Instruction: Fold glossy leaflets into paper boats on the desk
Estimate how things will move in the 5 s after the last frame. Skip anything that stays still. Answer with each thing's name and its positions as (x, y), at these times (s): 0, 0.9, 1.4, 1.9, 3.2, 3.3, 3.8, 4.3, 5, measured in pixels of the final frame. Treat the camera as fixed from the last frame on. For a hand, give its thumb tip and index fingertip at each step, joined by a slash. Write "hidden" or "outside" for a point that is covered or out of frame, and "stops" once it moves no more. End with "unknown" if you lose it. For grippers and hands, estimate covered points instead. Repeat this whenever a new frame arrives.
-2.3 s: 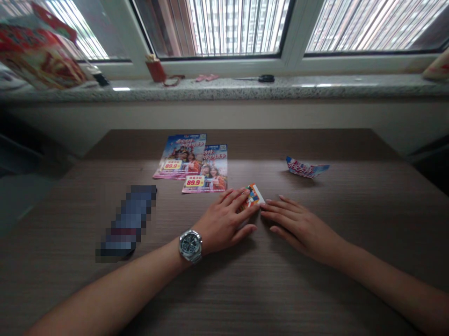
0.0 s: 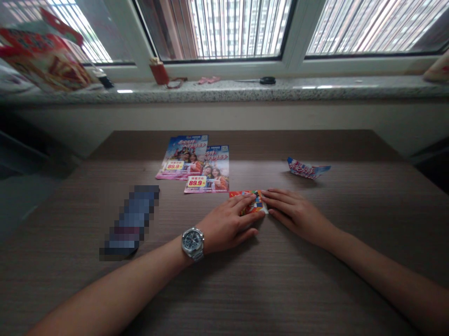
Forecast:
red and white folded leaflet: (249, 203) (248, 197) (249, 189) (254, 194) (256, 199) (256, 199) (256, 199) (250, 196) (247, 197)
left hand: (257, 233)/(264, 214) (259, 235)/(266, 214) (255, 227)/(260, 204) (254, 228)/(260, 209) (256, 214)/(258, 207) (254, 214)/(258, 206) (246, 212)/(264, 202) (239, 201)/(246, 193) (246, 216)/(253, 202)
right hand: (272, 211)/(259, 199) (275, 213)/(265, 201) (275, 218)/(265, 207) (276, 213)/(264, 202) (275, 213)/(274, 213) (274, 214)/(272, 213) (272, 218)/(263, 213) stops

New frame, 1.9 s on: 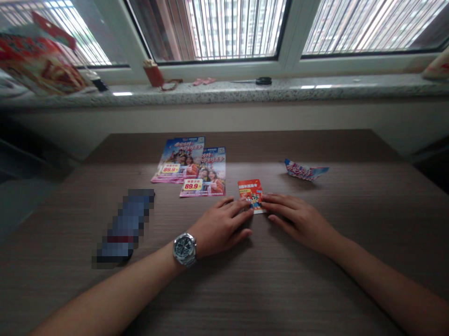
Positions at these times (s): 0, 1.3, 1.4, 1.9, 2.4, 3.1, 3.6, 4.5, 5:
red and white folded leaflet: (250, 197) (252, 203) (252, 203) (252, 202) (246, 200) (243, 201) (244, 202) (250, 204) (253, 206)
left hand: (250, 232)/(257, 213) (252, 219)/(255, 210) (250, 218)/(255, 210) (242, 216)/(260, 205) (235, 205)/(242, 196) (242, 220)/(249, 205) (245, 220)/(249, 209) (250, 235)/(257, 220) (252, 239)/(261, 222)
right hand: (273, 217)/(261, 206) (272, 217)/(271, 217) (271, 218)/(269, 217) (269, 222)/(260, 217) (271, 219)/(260, 215) (271, 220)/(261, 215) (270, 222)/(260, 214) (281, 218)/(272, 217) (275, 208)/(265, 205)

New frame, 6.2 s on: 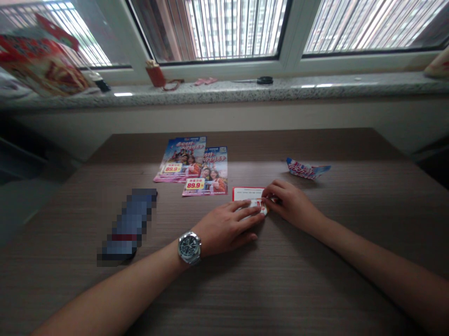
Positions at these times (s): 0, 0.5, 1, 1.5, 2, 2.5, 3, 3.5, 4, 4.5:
left hand: (256, 237)/(266, 217) (256, 236)/(265, 216) (255, 235)/(263, 216) (255, 235)/(263, 216) (255, 235)/(264, 216) (255, 240)/(264, 223) (255, 239)/(264, 224) (251, 232)/(258, 219) (250, 228)/(257, 218) (252, 239)/(263, 222)
right hand: (264, 198)/(263, 200) (271, 220)/(258, 207) (272, 224)/(258, 208) (272, 224)/(258, 207) (273, 223)/(257, 208) (273, 224)/(258, 211) (273, 225)/(257, 213) (274, 225)/(259, 218) stops

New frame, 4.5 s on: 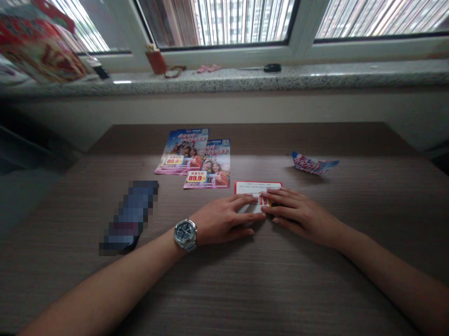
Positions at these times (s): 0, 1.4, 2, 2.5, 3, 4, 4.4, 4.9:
right hand: (276, 219)/(262, 211) (277, 213)/(267, 207) (271, 208)/(273, 209) (283, 187)/(288, 192) (283, 214)/(271, 211) (279, 228)/(265, 223) (276, 228)/(264, 225) (280, 211)/(267, 200)

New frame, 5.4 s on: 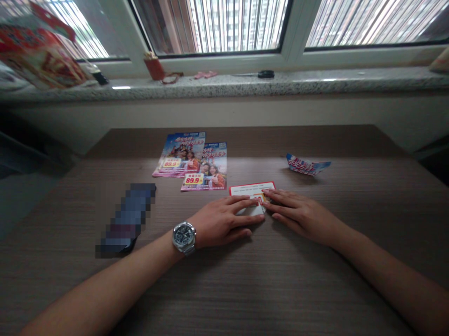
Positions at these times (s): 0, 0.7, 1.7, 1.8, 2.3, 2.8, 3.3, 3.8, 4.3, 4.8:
right hand: (277, 215)/(262, 204) (280, 207)/(268, 199) (274, 218)/(259, 205) (274, 218)/(259, 205) (276, 219)/(261, 206) (276, 225)/(260, 217) (271, 232)/(256, 221) (268, 236)/(251, 220) (271, 234)/(253, 220) (272, 238)/(257, 228)

